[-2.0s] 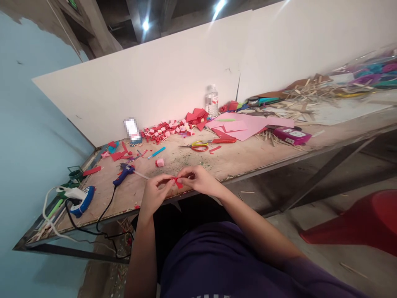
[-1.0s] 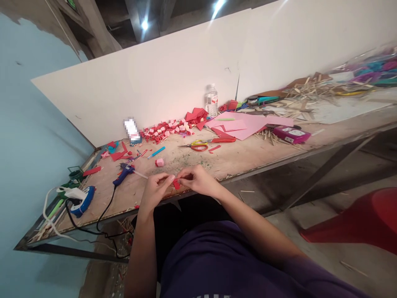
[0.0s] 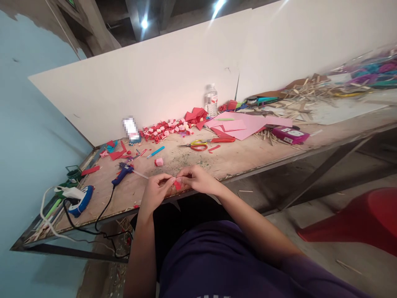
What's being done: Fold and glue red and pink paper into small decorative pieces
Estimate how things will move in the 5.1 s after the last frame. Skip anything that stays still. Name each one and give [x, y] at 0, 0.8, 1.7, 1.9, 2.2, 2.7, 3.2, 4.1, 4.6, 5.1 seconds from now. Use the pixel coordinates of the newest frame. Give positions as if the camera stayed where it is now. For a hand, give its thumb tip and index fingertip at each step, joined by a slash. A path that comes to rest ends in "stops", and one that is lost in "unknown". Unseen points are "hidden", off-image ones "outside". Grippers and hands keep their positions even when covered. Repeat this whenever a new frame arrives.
small folded red paper strip: [177, 184] [177, 184] [176, 180] [170, 179] [172, 181] [173, 179] stops
left hand: [176, 178]/[177, 182] [177, 180]/[174, 183] [174, 178]/[175, 175] [169, 174]/[170, 175] [170, 174]/[168, 174] [172, 176]/[170, 177] [174, 179]/[173, 179] [172, 177]/[174, 179] [174, 180]/[175, 181] [176, 181]/[178, 183]
right hand: [177, 180]/[178, 187] [175, 180]/[177, 186] [178, 180]/[173, 179] [178, 177]/[173, 175] [177, 186]/[170, 184] [174, 184]/[173, 185] [174, 180]/[177, 181] [174, 181]/[174, 181] [176, 180]/[176, 183] [176, 180]/[177, 183]

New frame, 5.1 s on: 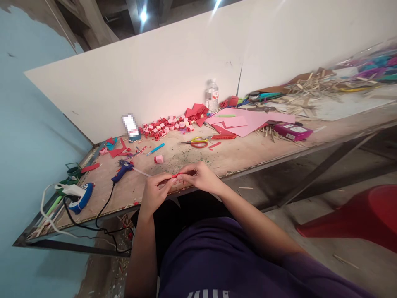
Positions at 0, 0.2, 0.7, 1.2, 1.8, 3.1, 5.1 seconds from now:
left hand: [176, 178]/[178, 180] [176, 178]/[178, 180] [175, 178]/[176, 179] [174, 178]/[177, 181] [180, 183]/[175, 180] [181, 185]/[175, 179] [171, 180]/[172, 175]
right hand: [176, 177]/[177, 180] [176, 177]/[177, 180] [175, 179]/[179, 181] [175, 181]/[178, 184] [178, 175]/[175, 176] [179, 174]/[181, 173] [194, 144]/[200, 144]

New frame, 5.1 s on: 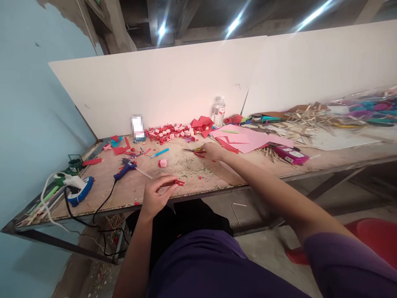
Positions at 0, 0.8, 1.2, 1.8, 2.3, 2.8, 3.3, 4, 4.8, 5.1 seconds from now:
small folded red paper strip: [179, 182] [174, 174] [173, 174] [171, 173] [171, 172] [173, 174] [174, 176] [174, 176] [170, 171] [169, 171]
scissors with red and yellow handles: [198, 151] [199, 153] [198, 187] [188, 190] [188, 190] [187, 190] [186, 190] [187, 190] [193, 184] [189, 186]
left hand: [176, 185]/[178, 180] [174, 179]/[172, 177] [172, 176]/[170, 176] [171, 175]/[169, 174] [171, 176]/[169, 175] [174, 177]/[172, 176] [175, 179]/[174, 177] [175, 179]/[174, 177] [171, 175]/[167, 171] [170, 175]/[167, 171]
right hand: [198, 153]/[203, 154] [194, 153]/[199, 160] [195, 182]/[196, 195] [185, 186]/[190, 199] [184, 187]/[189, 199] [183, 187]/[190, 200] [182, 187]/[189, 199] [182, 187]/[197, 200] [186, 179]/[193, 194] [180, 183]/[188, 197]

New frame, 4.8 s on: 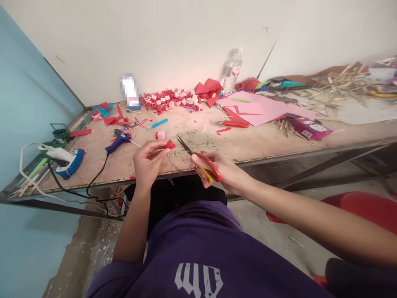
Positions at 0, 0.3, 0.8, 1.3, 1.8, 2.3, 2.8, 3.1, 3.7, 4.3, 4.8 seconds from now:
small folded red paper strip: [170, 145] [169, 144] [170, 145] [170, 145] [170, 145] [170, 145] [170, 145] [171, 145] [172, 146] [178, 150] [178, 152]
scissors with red and yellow handles: [198, 161] [193, 163] [190, 164] [190, 165] [191, 165] [191, 165] [195, 160] [207, 134] [217, 133] stops
left hand: [171, 149]/[167, 144] [170, 149]/[167, 145] [171, 148]/[168, 145] [171, 148]/[168, 146] [172, 149]/[168, 146] [171, 149]/[168, 146] [171, 149]/[168, 145] [170, 148]/[167, 145] [170, 147]/[167, 146] [177, 153]/[175, 150] [177, 153]/[177, 150]
right hand: [189, 154]/[196, 170] [182, 159]/[190, 174] [180, 159]/[187, 173] [180, 159]/[187, 173] [180, 159]/[187, 174] [179, 162]/[189, 176] [184, 155]/[197, 170] [202, 135]/[211, 140] [187, 149]/[185, 134] [177, 155]/[177, 151] [179, 152]/[179, 152]

